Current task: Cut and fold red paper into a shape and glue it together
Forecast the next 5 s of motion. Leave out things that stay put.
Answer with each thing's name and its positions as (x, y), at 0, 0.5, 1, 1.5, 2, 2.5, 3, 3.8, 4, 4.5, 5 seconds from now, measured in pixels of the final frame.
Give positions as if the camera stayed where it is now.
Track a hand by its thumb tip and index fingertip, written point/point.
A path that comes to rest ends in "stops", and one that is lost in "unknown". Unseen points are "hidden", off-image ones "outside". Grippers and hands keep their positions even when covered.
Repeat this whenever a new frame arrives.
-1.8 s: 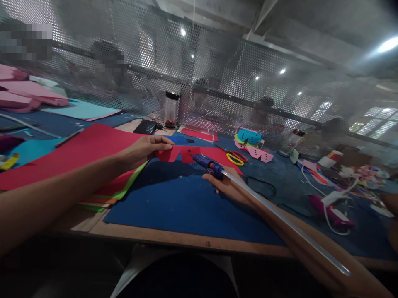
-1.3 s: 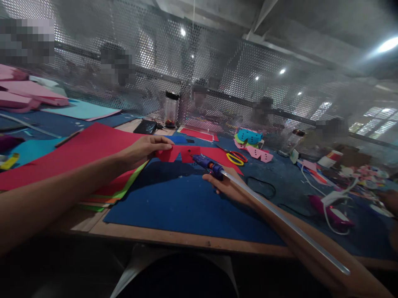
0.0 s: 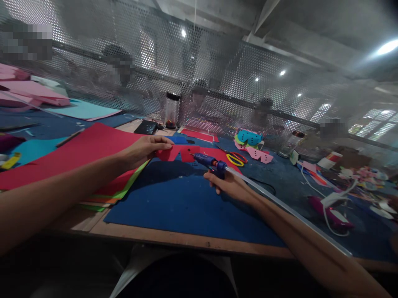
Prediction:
red paper glasses cutout: (178, 151) (161, 133) (152, 135) (149, 134) (150, 136) (153, 139) (159, 145) stops
blue hot glue gun: (212, 164) (211, 154) (197, 150) (196, 150) (195, 151) (201, 146) (194, 155) (193, 159) stops
left hand: (174, 147)/(173, 145) (156, 131)/(154, 129) (144, 133)/(143, 131) (141, 132)/(140, 131) (142, 133)/(141, 132) (147, 135)/(145, 137) (152, 139)/(151, 141) stops
right hand: (204, 174)/(208, 180) (201, 164)/(207, 172) (191, 159)/(200, 166) (191, 159)/(200, 165) (190, 160)/(200, 165) (193, 154)/(197, 159) (189, 163)/(193, 164) (189, 169)/(192, 164) stops

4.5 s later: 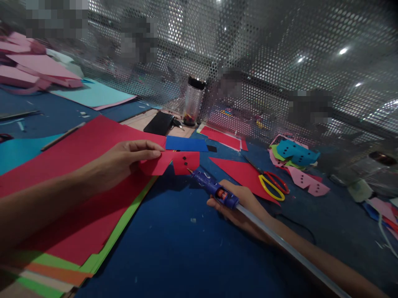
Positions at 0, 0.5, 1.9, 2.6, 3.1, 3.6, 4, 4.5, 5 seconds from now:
blue hot glue gun: (215, 188) (215, 188) (214, 188) (245, 176) (243, 193) (241, 193) (245, 191) (219, 189) (215, 189)
right hand: (208, 205)/(215, 198) (208, 205)/(217, 200) (207, 203)/(219, 199) (230, 192)/(232, 197) (236, 206)/(240, 215) (236, 211)/(243, 220) (236, 205)/(237, 210) (212, 208)/(222, 205) (208, 205)/(220, 203)

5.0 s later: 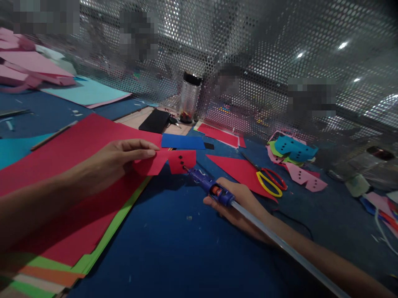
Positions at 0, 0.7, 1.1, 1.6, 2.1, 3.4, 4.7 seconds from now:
red paper glasses cutout: (167, 158) (166, 158) (167, 159) (167, 158) (174, 164) (206, 202) (213, 208)
blue hot glue gun: (211, 186) (213, 188) (210, 188) (224, 183) (250, 203) (272, 215) (277, 217)
left hand: (157, 153)/(156, 151) (157, 152)/(156, 151) (157, 153)/(156, 151) (157, 153)/(157, 151) (166, 160)/(165, 153) (196, 196)/(195, 185) (199, 207)/(198, 193)
right hand: (203, 203)/(216, 200) (205, 202)/(217, 201) (203, 204)/(215, 202) (213, 203)/(218, 198) (232, 223)/(235, 214) (254, 234)/(244, 216) (250, 231)/(251, 218)

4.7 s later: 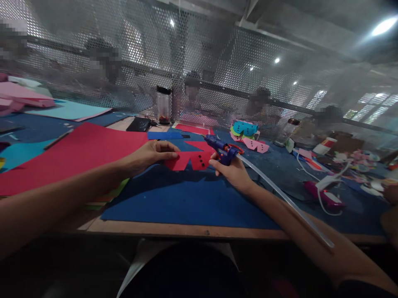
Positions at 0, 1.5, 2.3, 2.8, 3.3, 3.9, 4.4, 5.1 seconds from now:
red paper glasses cutout: (189, 159) (187, 143) (193, 149) (194, 151) stops
blue hot glue gun: (222, 150) (210, 159) (203, 166) stops
left hand: (180, 156)/(179, 154) (172, 144)/(169, 145) (177, 151)/(174, 153) (178, 153)/(175, 155) stops
right hand: (209, 159)/(212, 158) (202, 173)/(204, 170) (196, 178)/(207, 177) stops

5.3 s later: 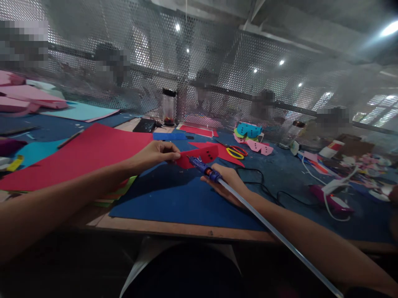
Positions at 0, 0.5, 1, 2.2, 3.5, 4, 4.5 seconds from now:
red paper glasses cutout: (198, 155) (198, 152) (189, 138) (180, 139) (182, 140) (196, 140) (196, 145)
blue hot glue gun: (206, 169) (209, 167) (217, 156) (212, 160) (216, 160) (218, 163) (212, 166)
left hand: (183, 156)/(179, 159) (183, 155)/(179, 157) (174, 142)/(171, 145) (167, 141)/(165, 144) (168, 141)/(167, 146) (183, 142)/(180, 147) (185, 146)/(181, 151)
right hand: (201, 180)/(213, 179) (203, 178)/(210, 178) (206, 168)/(210, 170) (208, 166)/(211, 173) (207, 165)/(212, 172) (207, 166)/(213, 170) (209, 172)/(209, 170)

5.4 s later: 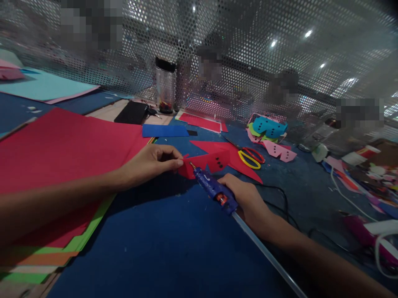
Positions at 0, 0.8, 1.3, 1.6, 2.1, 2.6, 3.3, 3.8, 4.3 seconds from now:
blue hot glue gun: (216, 190) (217, 191) (216, 191) (215, 191) (215, 190) (214, 190) (214, 192) (218, 189) (223, 181)
right hand: (223, 202)/(214, 191) (222, 201)/(215, 192) (219, 200)/(218, 195) (217, 199)/(218, 195) (218, 199)/(219, 197) (218, 200)/(218, 196) (222, 199)/(222, 198) (220, 199)/(220, 195) (215, 192)/(221, 193)

